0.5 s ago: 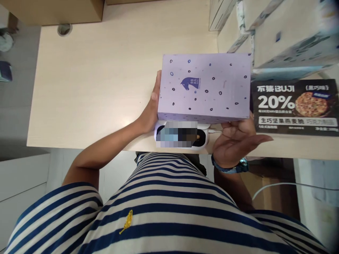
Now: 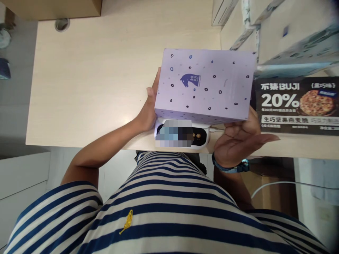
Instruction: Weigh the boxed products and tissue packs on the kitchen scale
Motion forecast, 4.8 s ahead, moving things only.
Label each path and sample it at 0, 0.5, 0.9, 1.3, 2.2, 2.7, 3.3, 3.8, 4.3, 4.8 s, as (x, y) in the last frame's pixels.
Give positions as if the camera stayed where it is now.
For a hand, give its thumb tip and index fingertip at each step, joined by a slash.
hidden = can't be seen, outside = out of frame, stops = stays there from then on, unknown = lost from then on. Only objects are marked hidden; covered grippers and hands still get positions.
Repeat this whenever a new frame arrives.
purple patterned box: (204, 85) (203, 84) (203, 84) (203, 84) (203, 84) (187, 85) (120, 56) (116, 26) (115, 14) (115, 15)

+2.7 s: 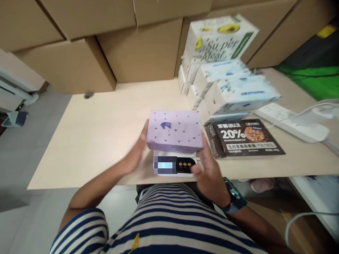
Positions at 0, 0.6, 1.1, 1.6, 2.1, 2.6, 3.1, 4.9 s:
purple patterned box: (174, 130) (129, 113) (126, 97) (126, 91) (125, 91) (124, 92) (126, 87) (126, 87)
black BUJI snack box: (245, 138) (245, 138) (245, 138) (245, 138) (245, 138) (245, 138) (245, 138) (185, 135)
left hand: (132, 134)/(137, 113) (110, 112)/(124, 107) (109, 114)/(117, 111) (111, 116)/(125, 115) (111, 117)/(124, 116) (111, 117)/(125, 115) (127, 133)/(126, 118) unknown
right hand: (197, 165)/(206, 132) (136, 124)/(129, 104) (120, 107)/(117, 86) (120, 100)/(118, 85) (118, 102)/(117, 85) (117, 101)/(117, 83) (110, 98)/(101, 73) (191, 167)/(211, 133)

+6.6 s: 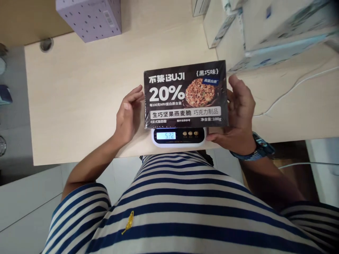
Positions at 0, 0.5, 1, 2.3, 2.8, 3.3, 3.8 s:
left hand: (124, 107)/(144, 93) (126, 100)/(142, 91) (129, 102)/(146, 94) (127, 102)/(139, 89) (101, 93)/(120, 80) (134, 159)/(140, 96) unknown
right hand: (204, 148)/(237, 84) (204, 137)/(239, 80) (204, 143)/(233, 81) (214, 144)/(233, 84) (217, 141)/(230, 82) (254, 112)/(263, 33) unknown

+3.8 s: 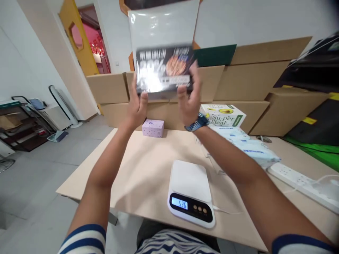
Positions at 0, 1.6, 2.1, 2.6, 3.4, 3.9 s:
black BUJI snack box: (165, 71) (154, 116) (159, 117) stops
Manhua floral tissue pack: (253, 153) (253, 153) (253, 153) (247, 145) (199, 171) (201, 172)
left hand: (144, 97)/(141, 75) (149, 122)/(146, 121) (150, 124)/(144, 119) (254, 160)/(216, 134) (170, 172)/(175, 156) (173, 171)/(181, 162)
right hand: (178, 95)/(190, 63) (279, 193)/(323, 181) (288, 157)/(297, 145) (292, 159)/(283, 138) (232, 215)/(231, 177) unknown

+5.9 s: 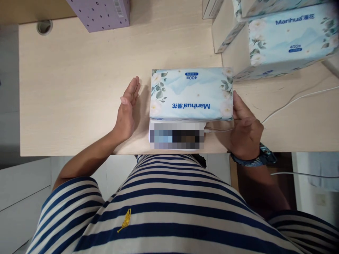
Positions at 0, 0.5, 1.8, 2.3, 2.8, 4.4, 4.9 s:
Manhua floral tissue pack: (192, 95) (192, 95) hidden (109, 70) (104, 49) (104, 42) (104, 42)
Manhua floral tissue pack: (286, 44) (286, 44) (286, 44) (286, 44) (286, 44) (182, 97) (184, 99)
right hand: (241, 122)/(234, 90) (242, 122)/(242, 90) unknown

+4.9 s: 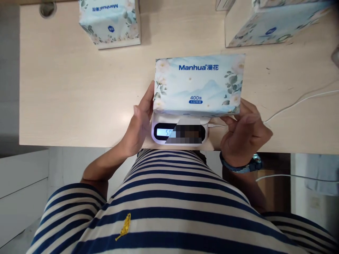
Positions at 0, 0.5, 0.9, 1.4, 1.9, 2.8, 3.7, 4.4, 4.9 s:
Manhua floral tissue pack: (199, 85) (198, 82) (195, 82) (196, 81) (196, 81) (196, 81) (196, 81) (196, 81) (242, 61)
left hand: (137, 104)/(168, 85) (135, 111)/(151, 87) (141, 118)/(155, 93) (133, 125)/(151, 93) (126, 129)/(151, 94) (125, 130)/(149, 96) (131, 125)/(144, 95) (131, 118)/(140, 84) (124, 187)/(166, 79)

